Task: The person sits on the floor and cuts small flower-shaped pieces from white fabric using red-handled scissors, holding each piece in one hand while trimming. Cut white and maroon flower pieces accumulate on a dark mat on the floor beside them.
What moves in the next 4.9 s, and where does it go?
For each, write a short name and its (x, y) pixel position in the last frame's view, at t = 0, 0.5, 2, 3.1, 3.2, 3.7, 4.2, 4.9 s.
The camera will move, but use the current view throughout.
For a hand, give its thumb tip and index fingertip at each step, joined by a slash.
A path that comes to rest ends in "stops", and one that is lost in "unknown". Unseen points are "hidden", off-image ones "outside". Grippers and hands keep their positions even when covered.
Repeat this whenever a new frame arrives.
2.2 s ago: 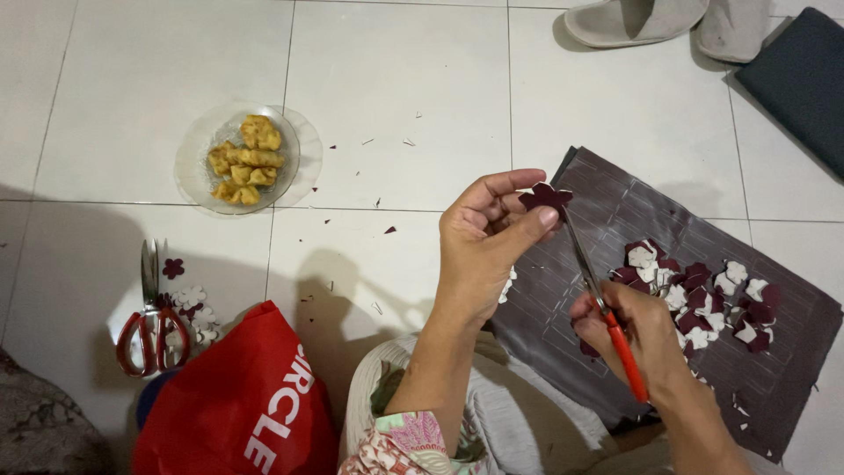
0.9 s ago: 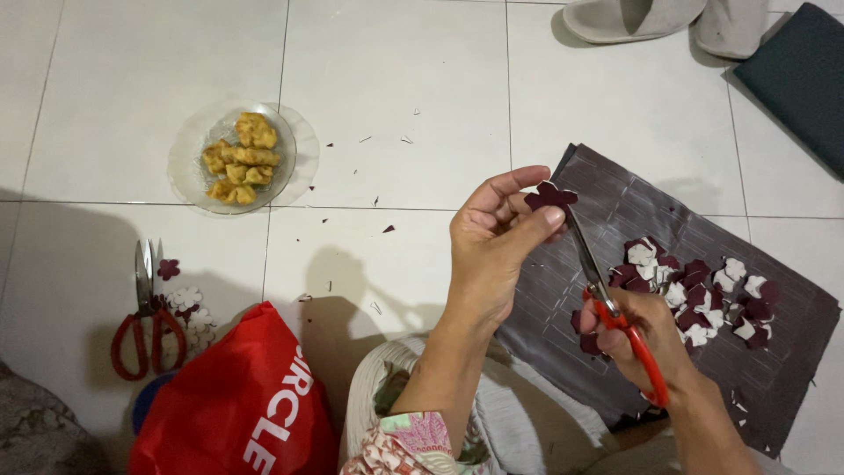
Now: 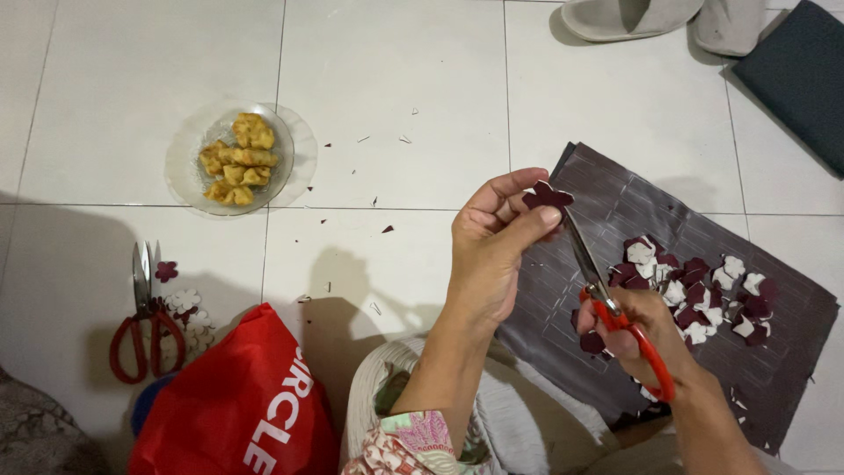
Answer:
large red-handled scissors: (604, 297) (604, 297) (715, 247) (755, 247) (732, 246) (736, 244) outside outside
maroon and white fabric flower: (547, 197) (546, 198) (613, 272) (586, 238) (589, 242) (578, 237) (535, 251) (532, 251)
left hand: (555, 211)/(548, 174) (552, 213)/(547, 177) (613, 265)/(616, 258) (580, 232)/(590, 226) (584, 236)/(596, 228) (566, 241)/(570, 231) (514, 242)/(510, 223) (525, 264)/(532, 244)
right hand: (618, 331)/(589, 332) (591, 311)/(584, 324) (634, 279)/(643, 269) (679, 258)/(671, 254) (650, 263)/(647, 258) (659, 251)/(663, 248) (806, 263)/(785, 253) outside/(838, 302)

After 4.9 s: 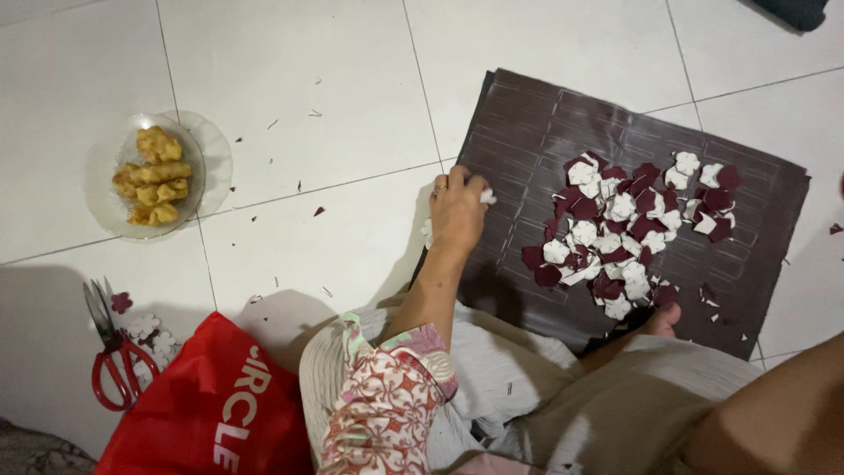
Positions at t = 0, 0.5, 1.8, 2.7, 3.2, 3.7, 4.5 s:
large red-handled scissors: (789, 151) (794, 146) (561, 243) (564, 255) (579, 261) (596, 261) (604, 260)
maroon and white fabric flower: (487, 195) (523, 168) (444, 145) (460, 164) (466, 169) (466, 173) (471, 178)
left hand: (484, 210)/(486, 187) (522, 188)/(526, 182) (440, 168)/(439, 130) (464, 192)/(457, 139) (467, 202)/(464, 147) (466, 206)/(467, 149) (469, 210)/(471, 150)
right hand: (792, 194)/(777, 180) (696, 160)/(691, 142) (541, 275)/(534, 248) (580, 298)/(553, 270) (587, 277)/(560, 276) (576, 243)/(559, 265) (584, 248)/(575, 273)

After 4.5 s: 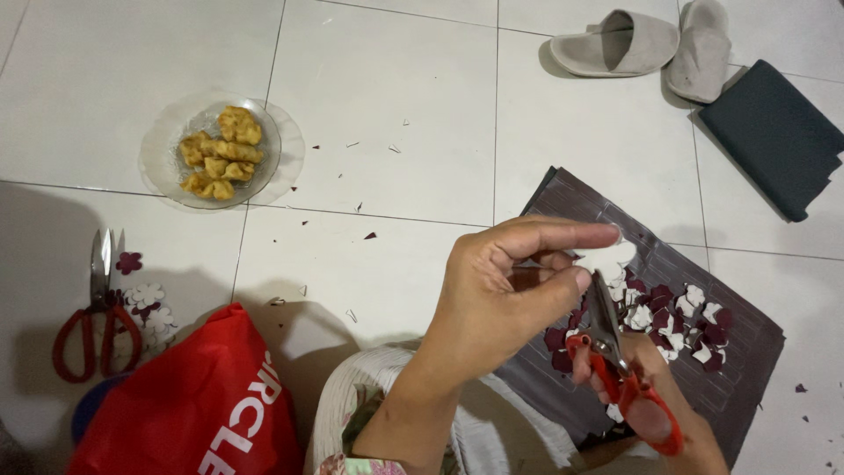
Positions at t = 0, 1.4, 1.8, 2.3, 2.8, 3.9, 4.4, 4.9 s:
large red-handled scissors: (616, 360) (605, 347) (651, 343) (643, 354) (644, 353) (683, 289) (691, 276) (685, 279)
maroon and white fabric flower: (607, 256) (603, 243) (572, 225) (586, 245) (586, 242) (621, 283) stops
left hand: (583, 281)/(607, 233) (581, 265)/(599, 219) (574, 246)/(576, 202) (585, 265)/(595, 221) (585, 266)/(598, 219) (610, 299)/(621, 256) (609, 290)/(609, 251) (605, 291)/(609, 265)
right hand: (600, 344)/(584, 366) (611, 376)/(576, 359) (659, 366)/(622, 334) (628, 354)/(613, 339) (614, 366)/(610, 331) (630, 298)/(625, 301) (630, 283)/(626, 289) (626, 288)/(624, 289)

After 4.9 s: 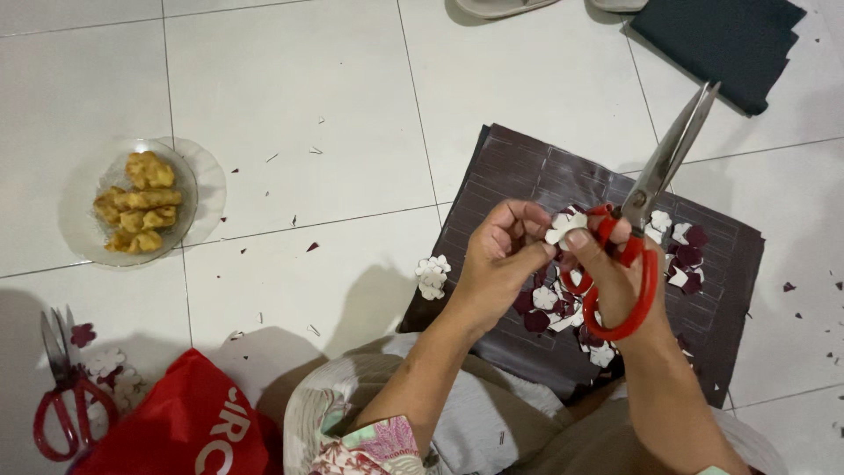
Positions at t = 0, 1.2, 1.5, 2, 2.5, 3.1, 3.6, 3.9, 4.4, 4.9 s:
large red-handled scissors: (633, 212) (667, 270) (674, 271) (597, 287) (587, 284) (591, 284) (588, 279) stops
maroon and white fabric flower: (567, 228) (569, 270) (573, 270) (510, 209) (491, 208) (492, 210) (496, 208) (497, 207) (498, 204) (492, 202)
left hand: (552, 247)/(550, 219) (572, 283)/(573, 270) (570, 252)/(573, 253) (497, 208)/(501, 194) (485, 204)/(488, 196) (481, 205)/(488, 196) (487, 200)/(494, 197) (489, 194)/(499, 195) stops
right hand: (576, 236)/(577, 236) (589, 270)/(596, 263) (611, 260)/(606, 259) (566, 310)/(582, 285) (545, 301)/(594, 295) (551, 305)/(597, 292) (553, 297)/(596, 287) (551, 292)/(598, 270) (547, 303)/(593, 295) (550, 303)/(568, 298)

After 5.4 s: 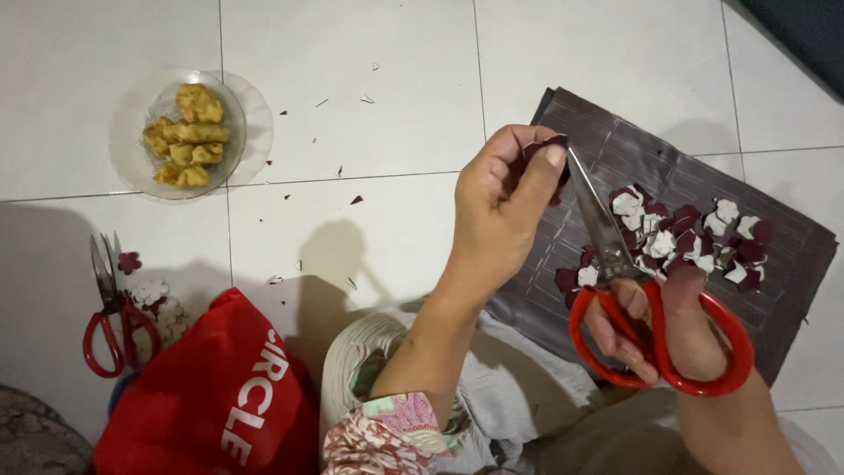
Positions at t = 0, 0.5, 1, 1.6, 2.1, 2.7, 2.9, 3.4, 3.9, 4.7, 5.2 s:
large red-handled scissors: (622, 273) (599, 275) (799, 229) hidden hidden hidden hidden hidden hidden hidden hidden
maroon and white fabric flower: (549, 158) (539, 157) (587, 200) hidden hidden hidden hidden hidden hidden hidden hidden
pile of white and maroon fabric pieces: (662, 243) (662, 243) (662, 243) (662, 243) (670, 256) (664, 249) (661, 248) (662, 257) (658, 261) (674, 248) (674, 248)
left hand: (554, 152)/(563, 150) (539, 150)/(549, 149) (584, 198)/(589, 195) (470, 236)/(470, 224) (624, 340)/(668, 305) (626, 238)/(626, 205) (621, 239)/(620, 217) (610, 250)/(594, 216) (571, 287)/(563, 257) (621, 268)/(631, 262) (638, 276)/(629, 266)
right hand: (711, 268)/(615, 345) (700, 268)/(607, 346) outside/(793, 321) outside outside outside outside unknown

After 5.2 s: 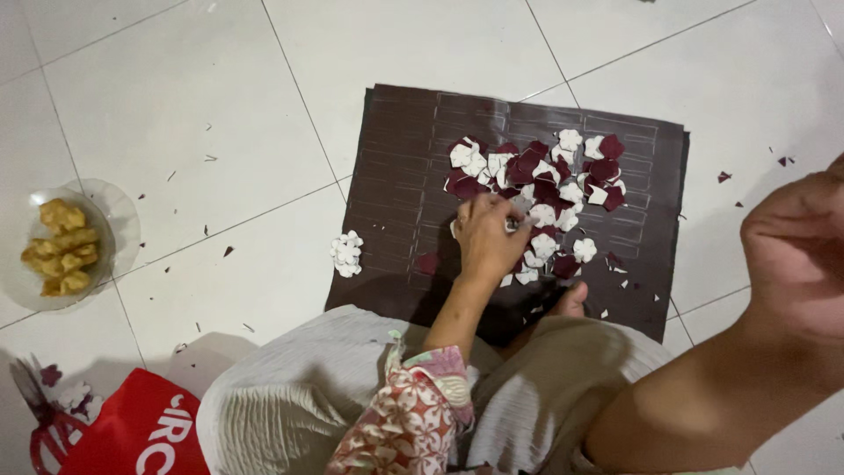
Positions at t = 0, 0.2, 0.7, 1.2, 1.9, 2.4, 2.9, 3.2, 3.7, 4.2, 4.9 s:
large red-handled scissors: hidden (818, 200) (473, 171) (449, 195) (483, 199) (515, 203) (445, 240) (439, 243) (447, 240) (424, 242) (421, 244)
white fabric piece with flower outline: (518, 206) (535, 191) (374, 196) (357, 202) (350, 203) (345, 189) (313, 187) (311, 187) (315, 188) (322, 189) (335, 191)
left hand: (529, 226)/(519, 220) (534, 198)/(521, 197) (375, 196)/(367, 170) (366, 205)/(353, 185) (354, 207)/(354, 191) (347, 190)/(345, 176) (316, 188)/(309, 172) (313, 189)/(307, 174) (315, 188)/(311, 175) (323, 189)/(318, 176) (338, 191)/(333, 181)

